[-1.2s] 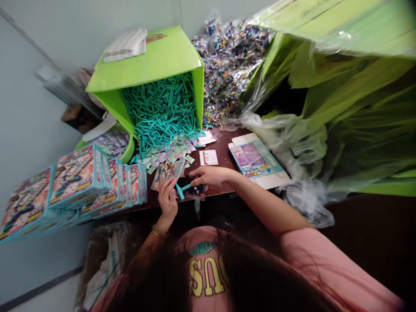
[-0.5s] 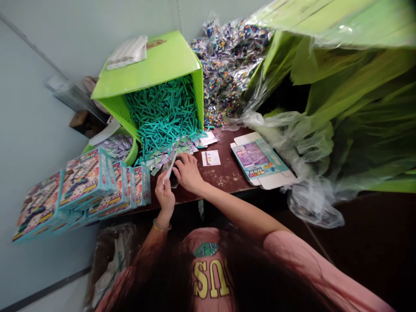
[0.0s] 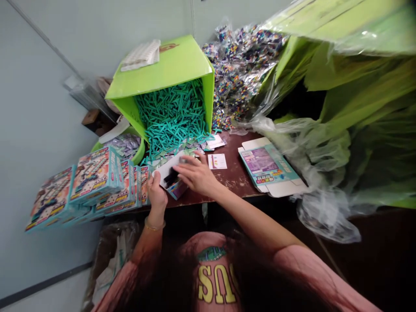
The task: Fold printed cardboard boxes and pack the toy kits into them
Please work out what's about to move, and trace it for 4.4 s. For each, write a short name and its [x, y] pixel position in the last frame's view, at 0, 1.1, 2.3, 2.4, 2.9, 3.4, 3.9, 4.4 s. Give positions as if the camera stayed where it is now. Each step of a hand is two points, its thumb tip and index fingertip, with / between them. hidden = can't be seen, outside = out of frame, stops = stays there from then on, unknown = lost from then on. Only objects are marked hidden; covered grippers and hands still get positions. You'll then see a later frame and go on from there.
printed teal toy kit box: [173, 177] [178, 178] [187, 183] [190, 181] [180, 177] [184, 172] [184, 173] [190, 173]
teal plastic stick tool: hidden hidden [202, 172] [222, 164] hidden hidden hidden hidden
left hand: [156, 172]/[160, 171] [162, 180]/[167, 179] [168, 183]/[176, 182] [167, 183]/[176, 182] [162, 167]/[169, 178] [162, 167]/[169, 178] [164, 168]/[170, 179] [172, 173]/[175, 170]
right hand: [179, 175]/[174, 169] [184, 165]/[186, 163] [210, 169]/[202, 166] [226, 159]/[213, 155] [174, 170]/[182, 174] [191, 159]/[185, 152] [191, 165]/[185, 165] [195, 161]/[193, 162]

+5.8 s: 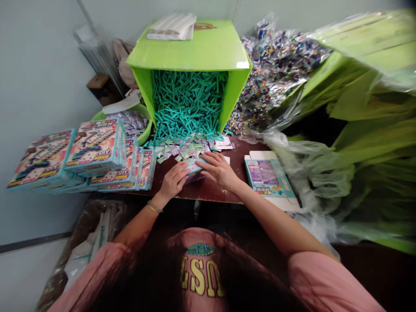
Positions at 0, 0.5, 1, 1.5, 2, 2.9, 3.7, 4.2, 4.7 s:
printed teal toy kit box: [193, 170] [202, 174] [143, 134] [88, 139] [88, 139] [88, 139] [88, 139] hidden hidden
printed teal toy kit box: [268, 179] [268, 179] [268, 179] [268, 179] [266, 178] [208, 185] [183, 192] [187, 178] [195, 181]
large clear plastic bag: [313, 180] [313, 180] [313, 180] [313, 180] [313, 180] [313, 180] [313, 180] [347, 174] [368, 171]
left hand: [186, 176]/[190, 169] [199, 194]/[194, 180] [118, 205]/[109, 195] [116, 205]/[117, 197] [200, 195]/[202, 195] [190, 183]/[192, 181] [170, 177]/[161, 163] [175, 165]/[167, 158] [182, 166]/[175, 158]

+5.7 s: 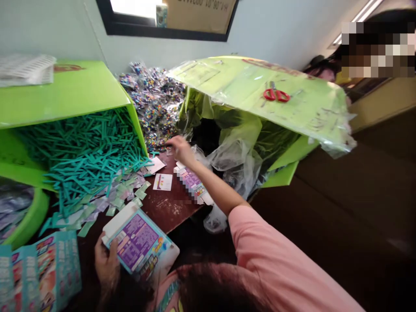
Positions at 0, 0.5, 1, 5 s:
large clear plastic bag: [235, 160] [251, 172] [249, 175] [248, 147]
right hand: [175, 148]/[169, 142] [264, 193]/[262, 184] [253, 191]/[254, 182] [236, 138]/[236, 137]

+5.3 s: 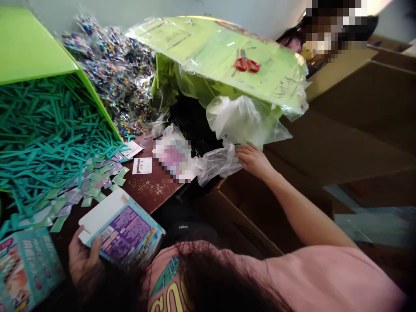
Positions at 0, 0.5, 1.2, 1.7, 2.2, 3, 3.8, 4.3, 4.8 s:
printed teal toy kit box: [124, 232] [126, 237] [105, 279] [108, 284] [101, 290] [90, 234] [65, 255] [65, 250] [86, 242]
large clear plastic bag: [239, 130] [230, 142] [224, 159] stops
white instruction card: [142, 166] [142, 166] [142, 166] [142, 166] [142, 166] [142, 166] [150, 200] hidden hidden
small green sachet: hidden hidden hidden hidden hidden hidden [109, 193] [122, 180] [154, 209]
left hand: [102, 232]/[83, 225] [104, 231]/[85, 224] [65, 268]/[81, 244] [89, 253]/[97, 237] [73, 273]/[89, 261] [95, 247]/[77, 238] [49, 267]/[66, 253] [35, 275]/[46, 262] [78, 250]/[92, 233]
right hand: [241, 156]/[235, 157] [230, 155]/[225, 150] [121, 230]/[113, 226] [93, 243]/[93, 247] [107, 251]/[95, 257] [116, 215]/[111, 207] [154, 190]/[153, 191] [123, 187]/[118, 181] [156, 207]/[149, 212]

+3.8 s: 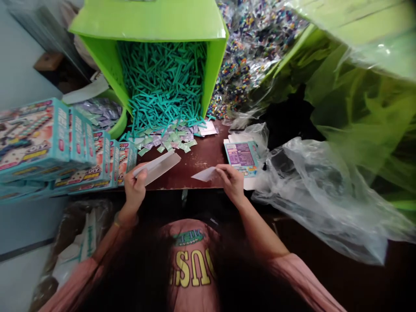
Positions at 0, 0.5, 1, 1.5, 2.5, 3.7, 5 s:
printed teal toy kit box: [157, 168] [153, 166] [171, 170] [164, 161] [165, 152] [165, 152] hidden
small green sachet: [186, 148] [190, 145] [207, 183] hidden hidden hidden hidden
small clear bag of colorful beads: hidden hidden hidden hidden [203, 145] [164, 164] [189, 155]
teal plastic stick tool: hidden hidden hidden hidden hidden [197, 123] [187, 163]
left hand: [144, 169]/[150, 168] [135, 168]/[138, 166] [160, 171]/[166, 168] [170, 178]/[177, 168] [184, 155]/[189, 151] [167, 163]/[163, 159] unknown
right hand: [219, 169]/[216, 169] [189, 150]/[188, 144] [210, 183]/[201, 182] [227, 164]/[240, 152] [218, 140]/[214, 138] [192, 134]/[189, 134] [193, 169]/[196, 154]

